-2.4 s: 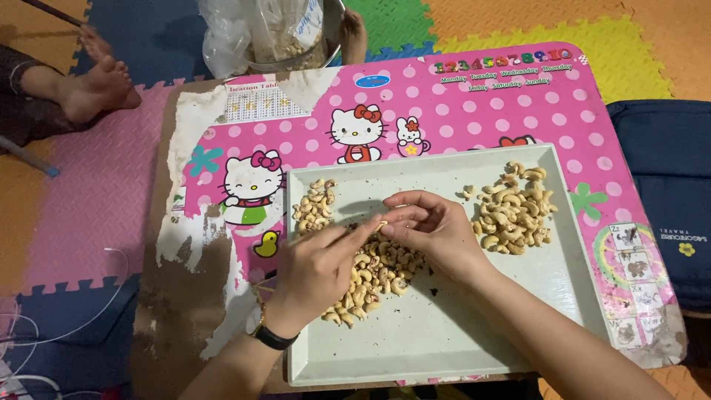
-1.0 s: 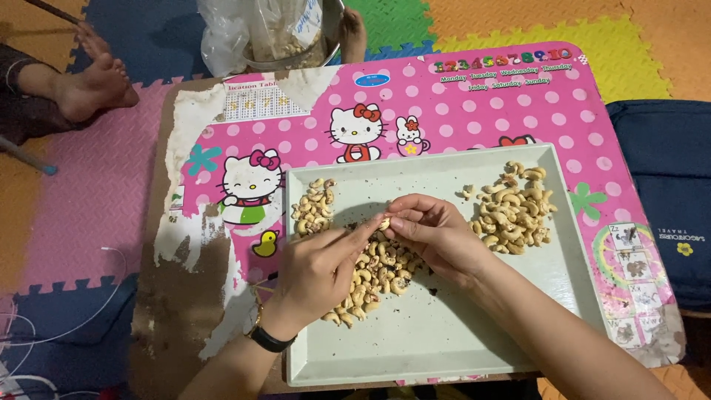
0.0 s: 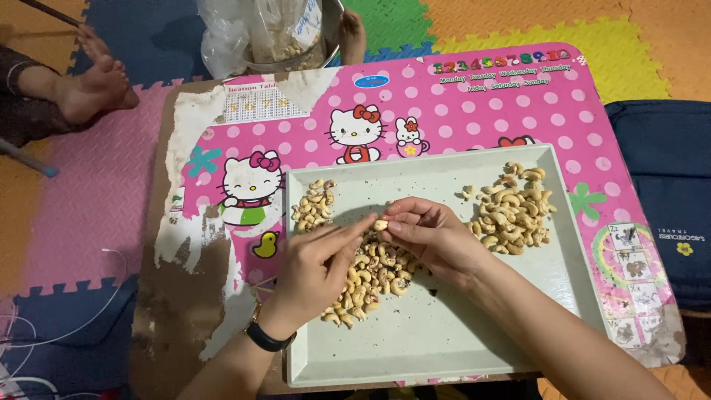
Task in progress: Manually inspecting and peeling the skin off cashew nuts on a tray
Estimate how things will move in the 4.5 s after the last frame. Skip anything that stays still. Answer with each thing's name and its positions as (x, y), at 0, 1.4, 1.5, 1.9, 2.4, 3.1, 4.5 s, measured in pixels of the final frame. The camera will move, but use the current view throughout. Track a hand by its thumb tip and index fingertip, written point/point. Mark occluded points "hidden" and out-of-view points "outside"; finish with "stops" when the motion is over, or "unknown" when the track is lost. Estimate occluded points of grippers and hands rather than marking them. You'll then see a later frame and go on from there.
small dark-handled peeling knife: hidden (346, 239) (355, 233) (350, 228) (350, 228) (342, 238) (342, 222)
left hand: (352, 234)/(374, 217) (355, 238)/(363, 221) (348, 234)/(366, 213) (358, 238)/(380, 220) (352, 238)/(381, 218) (357, 235)/(363, 230) (344, 225)/(352, 214)
right hand: (392, 225)/(388, 212) (392, 227)/(388, 212) (392, 226)/(387, 211) (391, 224)/(387, 208) (391, 226)/(387, 211) (388, 234)/(389, 204) (391, 254)/(376, 246)

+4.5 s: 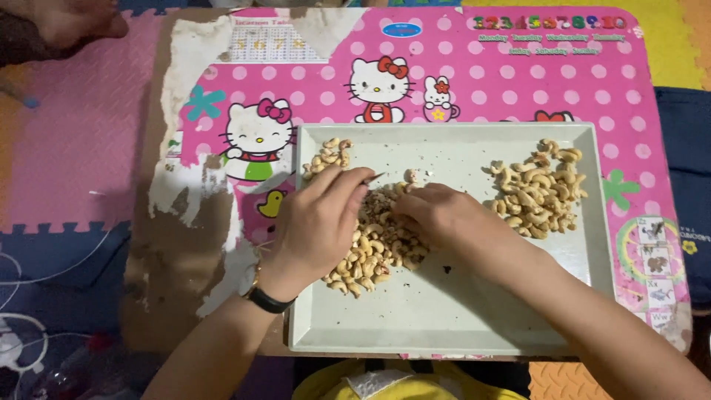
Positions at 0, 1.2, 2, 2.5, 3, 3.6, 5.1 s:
small dark-handled peeling knife: (361, 183) (352, 228) (349, 232) (350, 231) (353, 226) (359, 227) (352, 231)
left hand: (365, 188)/(373, 176) (390, 224)/(408, 187) (387, 227)/(410, 194) (386, 228)/(412, 196) (385, 219)/(410, 194) (381, 214)/(411, 196) (394, 227)/(417, 196)
right hand: (408, 223)/(392, 213) (423, 207)/(409, 195) (422, 215)/(412, 207) (419, 218)/(412, 213) (420, 210)/(409, 206) (419, 213)/(408, 209) (419, 220)/(409, 209)

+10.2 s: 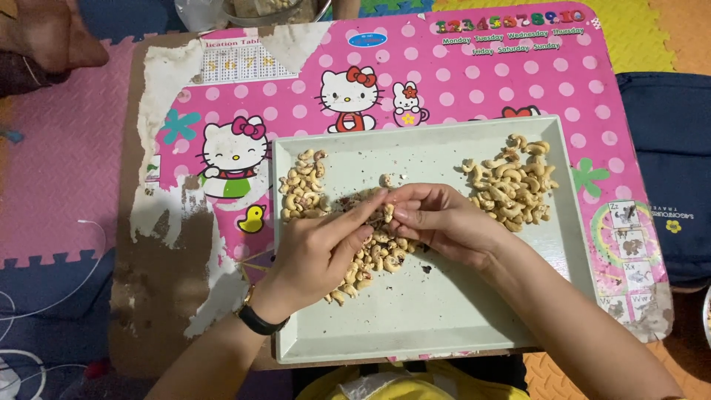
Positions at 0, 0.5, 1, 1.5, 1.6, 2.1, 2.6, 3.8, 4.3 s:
small dark-handled peeling knife: (333, 238) (343, 234) (331, 236) (332, 227) (328, 234) (332, 226) (322, 232) (343, 215) (341, 223)
cashew nut: (389, 211) (384, 209) (384, 212) (384, 214) (383, 213) (383, 214) (381, 210) (401, 210) (397, 196)
left hand: (365, 224)/(386, 193) (363, 225)/(378, 190) (366, 221)/(383, 190) (355, 217)/(380, 196) (358, 218)/(377, 195) (351, 212)/(379, 193) (358, 218)/(381, 193) (356, 211)/(385, 192) (354, 216)/(352, 216)
right hand: (403, 214)/(392, 204) (401, 221)/(392, 202) (399, 219)/(387, 203) (401, 214)/(385, 205) (400, 214)/(383, 205) (400, 213)/(384, 205) (398, 214)/(381, 202) (418, 212)/(398, 204) (409, 206)/(395, 189)

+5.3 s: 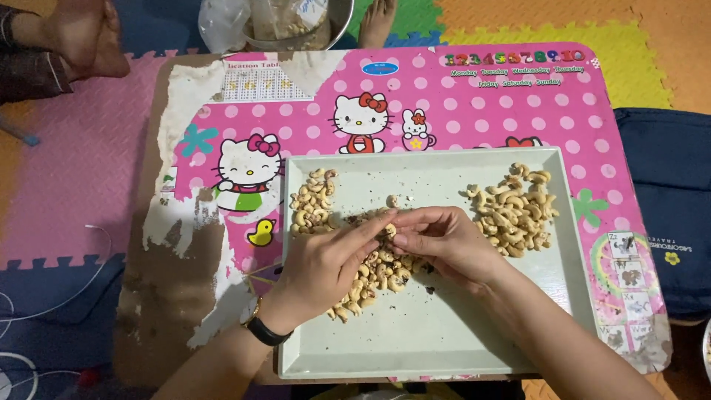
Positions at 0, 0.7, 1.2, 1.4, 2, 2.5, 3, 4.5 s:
small dark-handled peeling knife: (339, 249) (338, 250) (343, 237) (359, 246) (354, 247) (334, 237) (323, 230) (319, 238)
cashew nut: (390, 230) (389, 231) (389, 229) (395, 234) (395, 228) (399, 216) hidden hidden
left hand: (370, 241)/(394, 213) (370, 239)/(388, 214) (369, 233)/(391, 214) (377, 239)/(385, 223) (375, 240)/(376, 225) (357, 232)/(368, 219) (343, 217)/(359, 210) (338, 223)/(359, 213)
right hand: (400, 242)/(392, 223) (395, 243)/(390, 227) (393, 239)/(388, 226) (406, 238)/(392, 233) (402, 241)/(395, 225) (408, 212)/(401, 214) (517, 213)/(520, 196) (394, 231)/(390, 223)

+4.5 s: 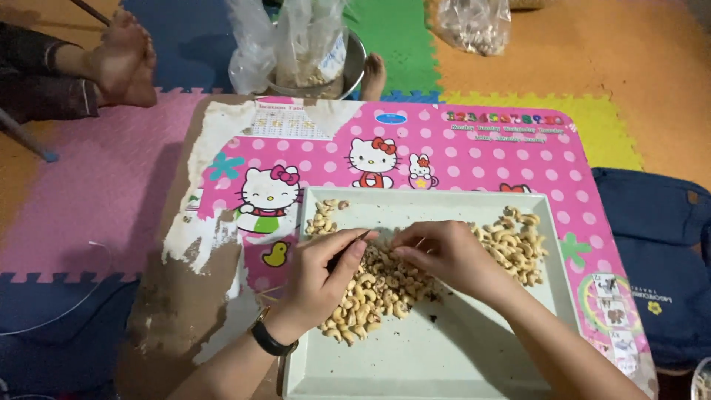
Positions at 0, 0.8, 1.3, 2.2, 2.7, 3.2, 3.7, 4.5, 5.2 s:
small dark-handled peeling knife: (341, 252) (355, 272) stops
left hand: (359, 240)/(376, 233) (381, 267)/(402, 238) (376, 268)/(403, 245) (375, 270)/(404, 247) (384, 267)/(403, 249) stops
right hand: (402, 256)/(398, 249) (406, 265)/(391, 249) (406, 268)/(394, 254) (405, 270)/(394, 257) (403, 272)/(395, 255) (402, 273)/(393, 257) (404, 278)/(396, 258) (405, 273)/(394, 257) (406, 269)/(394, 256)

